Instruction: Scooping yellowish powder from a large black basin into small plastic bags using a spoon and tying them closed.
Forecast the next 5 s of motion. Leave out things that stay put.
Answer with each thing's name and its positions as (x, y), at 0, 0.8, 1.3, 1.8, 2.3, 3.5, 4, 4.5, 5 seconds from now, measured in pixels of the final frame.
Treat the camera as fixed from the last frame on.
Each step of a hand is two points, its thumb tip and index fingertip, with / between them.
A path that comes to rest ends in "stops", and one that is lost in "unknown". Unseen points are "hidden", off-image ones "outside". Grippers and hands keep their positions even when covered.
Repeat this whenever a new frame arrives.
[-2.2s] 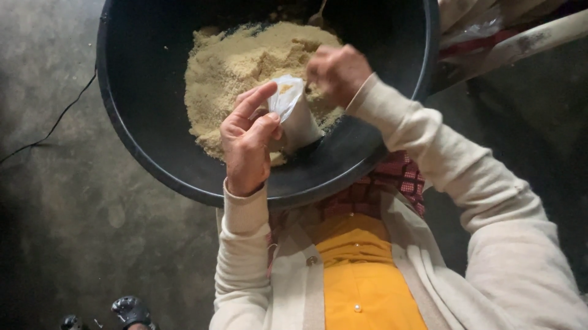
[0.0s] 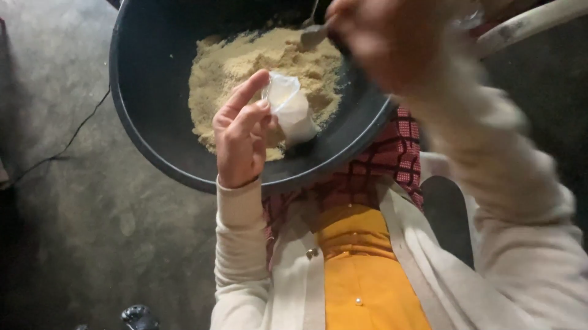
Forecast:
powder-filled plastic bag: (289, 110) (293, 98) (306, 91) (269, 70) (269, 68) (286, 68) (286, 45) (240, 39) (256, 39)
metal spoon: (315, 36) hidden hidden hidden (318, 59) stops
left hand: (267, 106)/(262, 74) (252, 99)/(228, 62) (304, 68)/(305, 64) (229, 31)/(235, 24) (223, 30)/(227, 27) (250, 32)/(247, 25) (246, 12)/(264, 5) (175, 19)/(175, 1) (191, 15)/(191, 3)
right hand: (334, 10)/(342, 11) (296, 64)/(298, 77) (302, 41)/(295, 37) (305, 100)/(319, 53) (302, 93)/(346, 28) outside (352, 7)/(325, 42) (334, 53)/(331, 56) (344, 10)/(318, 22)

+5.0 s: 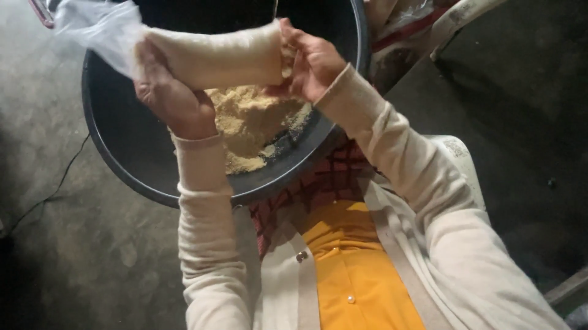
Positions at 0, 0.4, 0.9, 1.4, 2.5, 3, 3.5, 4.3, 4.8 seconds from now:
powder-filled plastic bag: (210, 59) (221, 59) (224, 62) (392, 155) (417, 172) (410, 162) (424, 162) (412, 164) (393, 141)
left hand: (142, 47)/(143, 34) (166, 23)/(161, 14) (197, 23)/(180, 20) (389, 136)/(397, 119) (419, 168)/(424, 159) (416, 167)/(414, 157) (422, 160)/(424, 162) (430, 177)/(434, 157) (406, 124)/(403, 127)
right hand: (286, 21)/(268, 35) (256, 102)/(266, 16) (261, 102)/(269, 29) (440, 171)/(414, 91) (417, 158)/(413, 158) (454, 144)/(454, 126) (434, 153)/(434, 128) (424, 155)/(423, 151) (399, 154)/(408, 110)

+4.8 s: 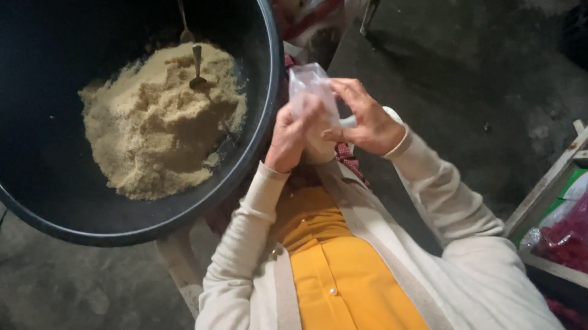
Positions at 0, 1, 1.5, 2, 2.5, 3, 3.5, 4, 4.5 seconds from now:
powder-filled plastic bag: (317, 124) (340, 120) (327, 123) (330, 115) (337, 99) (329, 116) (329, 106) (350, 56) (386, 94)
left hand: (324, 104)/(323, 108) (357, 142)/(349, 129) (336, 106)/(335, 118) (334, 73)/(338, 72) (342, 88)/(351, 101) (341, 120)/(341, 121) (333, 99)/(335, 106) outside/(386, 6) outside/(465, 17)
right hand: (325, 135)/(324, 89) (339, 128)/(338, 88) (339, 149)/(325, 110) (328, 157)/(325, 131) (349, 137)/(343, 95) (335, 116)/(333, 100) (343, 104)/(339, 70) (332, 68)/(347, 43) (392, 121)/(373, 85)

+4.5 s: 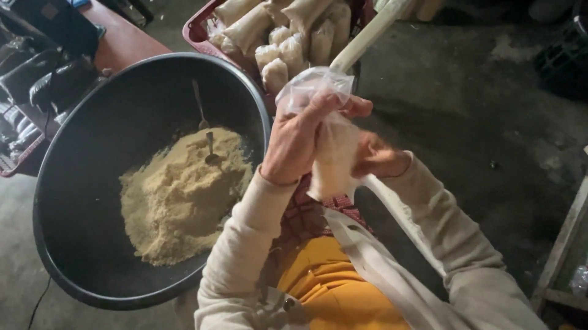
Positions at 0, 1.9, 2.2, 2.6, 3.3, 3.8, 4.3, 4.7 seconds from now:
powder-filled plastic bag: (334, 151) outside outside outside outside outside outside outside
left hand: (333, 96)/(357, 102) (313, 33)/(300, 28) (269, 1)/outside outside outside (259, 3)/outside (261, 12)/(263, 10) outside
right hand: (353, 170)/(335, 146) (304, 68)/(314, 33) (344, 27)/(365, 3) (360, 32)/(374, 9) (354, 27)/(363, 17) (353, 28)/(362, 18) stops

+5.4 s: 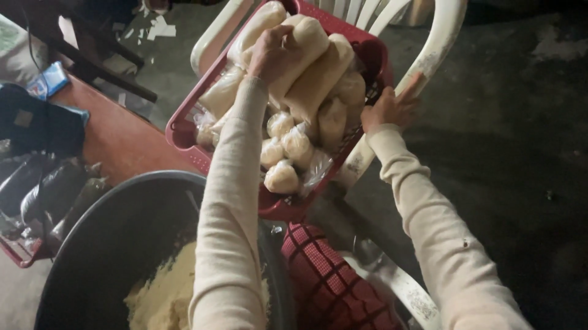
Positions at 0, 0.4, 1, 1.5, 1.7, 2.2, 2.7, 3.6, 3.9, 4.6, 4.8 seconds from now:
powder-filled plastic bag: (298, 53) (299, 52) (281, 85) stops
empty clear plastic bag: (315, 171) (315, 171) (315, 171) (315, 171) (315, 171) (315, 171) (313, 173) (308, 177) (307, 155) (251, 127) (253, 125)
left hand: (293, 36)/(293, 28) (295, 45)/(295, 48) (242, 46)/(247, 45) (242, 47)/(248, 46) (260, 52)/(251, 59) (322, 50)/(314, 31) (339, 133)/(335, 131) (311, 142)/(305, 132) (281, 120)/(293, 119) (234, 104)/(247, 89) (232, 98)/(243, 94)

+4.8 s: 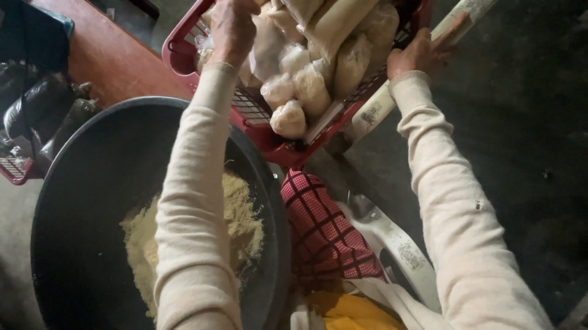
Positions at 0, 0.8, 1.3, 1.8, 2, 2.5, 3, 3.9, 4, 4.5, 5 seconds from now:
empty clear plastic bag: (268, 50) (312, 32) (273, 54) (271, 59) (271, 59) (269, 53) (83, 234) hidden outside outside outside
left hand: (243, 15)/(257, 11) (265, 2)/(253, 8) (250, 25)/(267, 26) (263, 30)/(268, 23) (334, 82)/(335, 68) (305, 74)/(312, 64) (183, 123)/(199, 77) outside outside outside outside
right hand: (403, 54)/(418, 39) (404, 53)/(418, 41) (412, 54)/(424, 37) (415, 39)/(422, 36) (410, 44)/(421, 42) (410, 51)/(422, 40) (406, 39)/(438, 19) (179, 302)/(176, 294) (188, 323)/(174, 301) (195, 317)/(185, 297) (200, 293)/(201, 291)

